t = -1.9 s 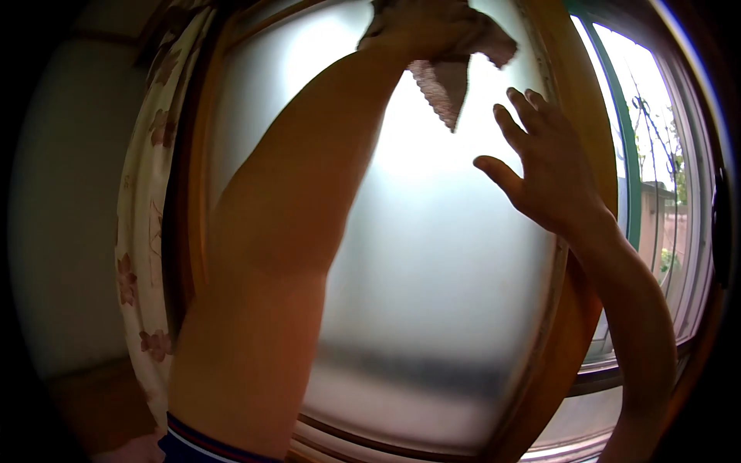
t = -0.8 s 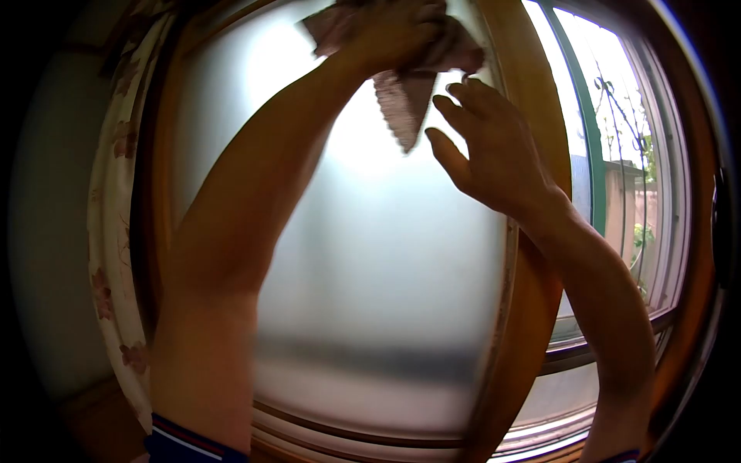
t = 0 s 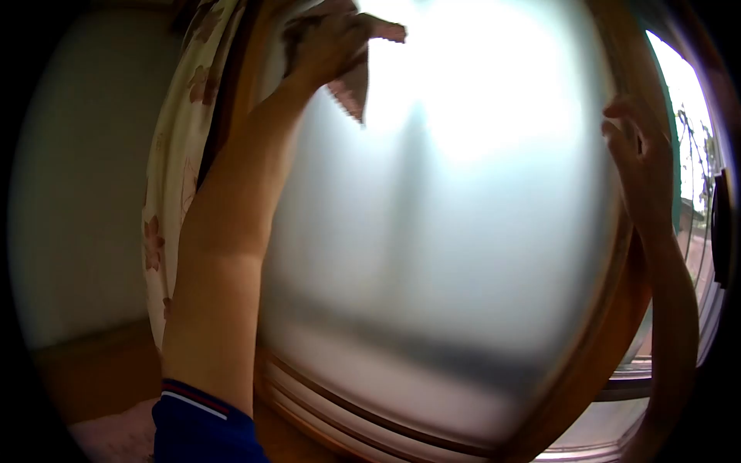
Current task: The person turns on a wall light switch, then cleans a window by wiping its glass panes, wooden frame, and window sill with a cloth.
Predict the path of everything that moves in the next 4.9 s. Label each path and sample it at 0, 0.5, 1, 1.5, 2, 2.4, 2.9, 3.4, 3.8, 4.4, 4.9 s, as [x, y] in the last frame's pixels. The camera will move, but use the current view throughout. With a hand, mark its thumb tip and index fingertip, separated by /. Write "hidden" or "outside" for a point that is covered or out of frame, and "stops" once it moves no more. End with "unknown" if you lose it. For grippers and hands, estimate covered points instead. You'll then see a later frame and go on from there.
pink cleaning cloth: [338, 52] [282, 96] [264, 134] [241, 272] [250, 337] [251, 308] [246, 274] [252, 154] [257, 293] [448, 142] [583, 73]
left hand: [351, 43]/[373, 27] [298, 86]/[298, 64] [280, 109]/[274, 97] [257, 277]/[250, 255] [267, 329]/[256, 312] [269, 307]/[260, 286] [266, 266]/[256, 244] [271, 147]/[261, 123] [277, 280]/[263, 259] [500, 151]/[497, 95] [625, 68]/[598, 26]
right hand: [606, 128]/[607, 112] [597, 134]/[591, 116] [584, 128]/[583, 117] [561, 126]/[550, 84] [361, 219]/[355, 155] [364, 227]/[342, 172] [359, 225]/[355, 157] [354, 223]/[353, 155] [354, 221]/[360, 153] [597, 160]/[600, 106] [629, 135]/[636, 94]

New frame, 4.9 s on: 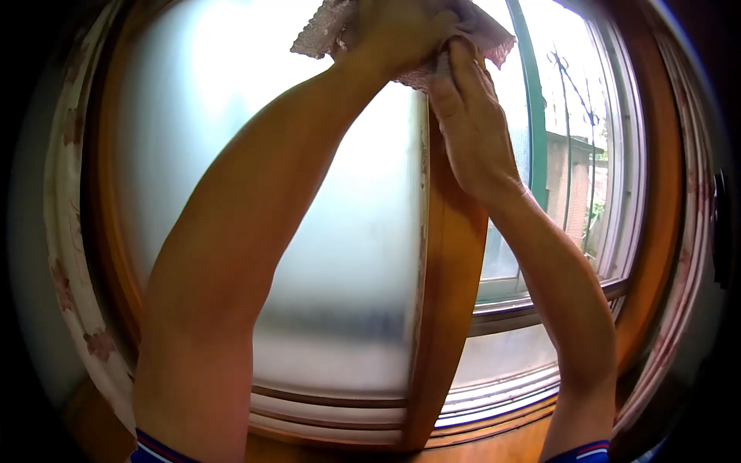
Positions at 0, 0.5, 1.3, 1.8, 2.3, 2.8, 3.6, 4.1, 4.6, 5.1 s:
pink cleaning cloth: [405, 35] [381, 209] [397, 292] [391, 398] [379, 411] [376, 404] [349, 341] [142, 267] [325, 327] [347, 99]
left hand: [454, 21]/outside [446, 235]/[434, 179] [427, 315]/[425, 274] [414, 411]/[420, 384] [399, 435]/[410, 408] [391, 419]/[410, 400] [362, 352]/[374, 333] [142, 255]/[136, 240] [344, 326]/[341, 305] [365, 97]/[376, 39]
right hand: [430, 83]/[455, 42] [441, 206]/[452, 203] [388, 199]/[380, 151] [387, 196]/[374, 142] unknown

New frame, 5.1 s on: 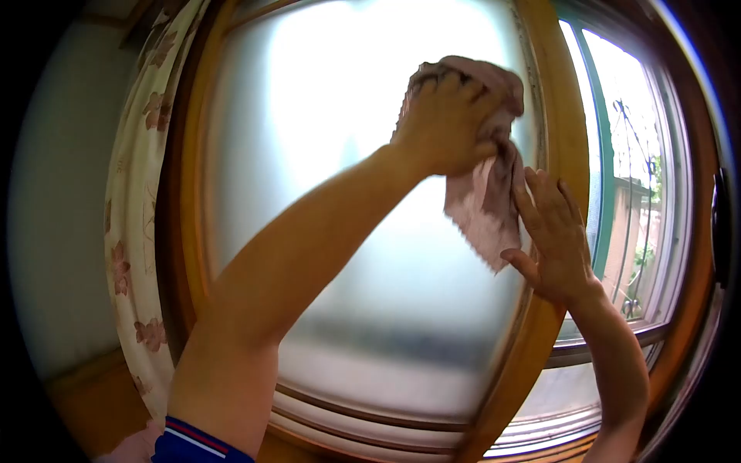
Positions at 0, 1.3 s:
pink cleaning cloth: [472, 145] [448, 93]
left hand: [487, 145]/[500, 95] [466, 91]/[462, 62]
right hand: [504, 253]/[516, 188] [501, 255]/[508, 200]

